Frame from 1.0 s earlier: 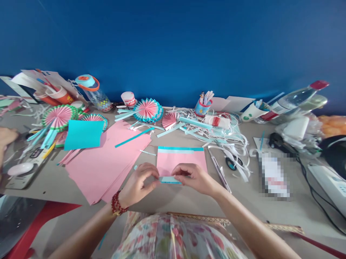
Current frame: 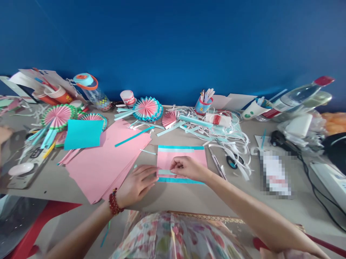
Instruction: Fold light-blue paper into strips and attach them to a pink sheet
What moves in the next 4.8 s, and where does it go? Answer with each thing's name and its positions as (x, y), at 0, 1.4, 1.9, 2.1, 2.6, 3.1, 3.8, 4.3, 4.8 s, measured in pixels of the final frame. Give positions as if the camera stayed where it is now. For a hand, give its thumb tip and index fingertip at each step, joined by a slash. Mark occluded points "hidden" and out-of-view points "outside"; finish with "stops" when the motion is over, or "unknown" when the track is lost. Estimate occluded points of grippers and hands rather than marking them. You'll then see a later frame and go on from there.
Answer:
light-blue paper strip: (167, 172) (166, 175) (167, 175) (168, 175) (171, 175) (171, 176) (180, 175) (186, 176) (187, 176)
left hand: (152, 182)/(160, 179) (150, 183)/(160, 176) (152, 182)/(162, 176) (152, 182)/(162, 176) (151, 183)/(161, 176) (151, 182)/(162, 176) (170, 194)/(177, 184) (173, 195)/(181, 183) (173, 194)/(181, 183)
right hand: (173, 172)/(173, 171) (172, 175)/(169, 174) (173, 175)/(171, 175) (179, 173)/(176, 172) (185, 175)/(184, 175) (185, 174)/(184, 174) (183, 174)/(185, 171) (196, 174)/(194, 172) (197, 174)/(196, 175)

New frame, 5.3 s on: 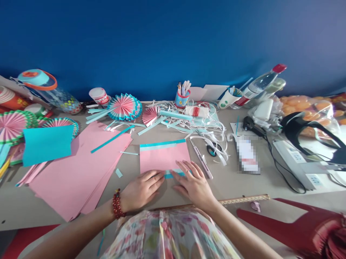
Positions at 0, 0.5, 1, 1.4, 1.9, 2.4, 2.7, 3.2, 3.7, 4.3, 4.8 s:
light-blue paper strip: (168, 172) (172, 173) (172, 173) (167, 172) (166, 174) (161, 182) (158, 185) stops
light-blue paper strip: hidden hidden hidden hidden hidden (193, 124) (176, 136) (179, 159) (179, 162) (174, 156) (174, 156)
pink sheet with teal borders: (165, 160) (166, 160) (165, 161) (162, 161) (164, 161) (159, 169) (158, 172) stops
left hand: (158, 192)/(166, 179) (157, 192)/(167, 181) (153, 194)/(165, 181) (153, 202)/(157, 179) (151, 195)/(157, 179) (142, 197)/(151, 185) (156, 158)/(156, 137) (172, 157)/(168, 166) (164, 163)/(169, 154) (164, 169)/(168, 164) (164, 170)/(168, 160)
right hand: (178, 184)/(173, 173) (184, 184)/(180, 172) (185, 182)/(181, 169) (187, 179)/(180, 168) (199, 138)/(194, 137) (186, 128)/(185, 128) (193, 141)/(190, 140) (191, 161)/(184, 158) (186, 159)/(184, 162) (181, 153)/(180, 154) (182, 154)/(180, 155)

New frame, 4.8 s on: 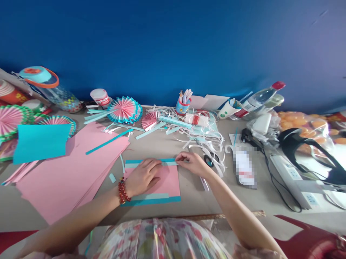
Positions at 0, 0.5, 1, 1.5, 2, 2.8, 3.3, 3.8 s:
right hand: (179, 162)/(176, 162) (179, 162)/(178, 162) (180, 162)/(178, 162) (179, 162)/(178, 162) (179, 162)/(178, 162) (182, 163)/(178, 163) (182, 163)/(178, 163) (182, 170)/(177, 164)

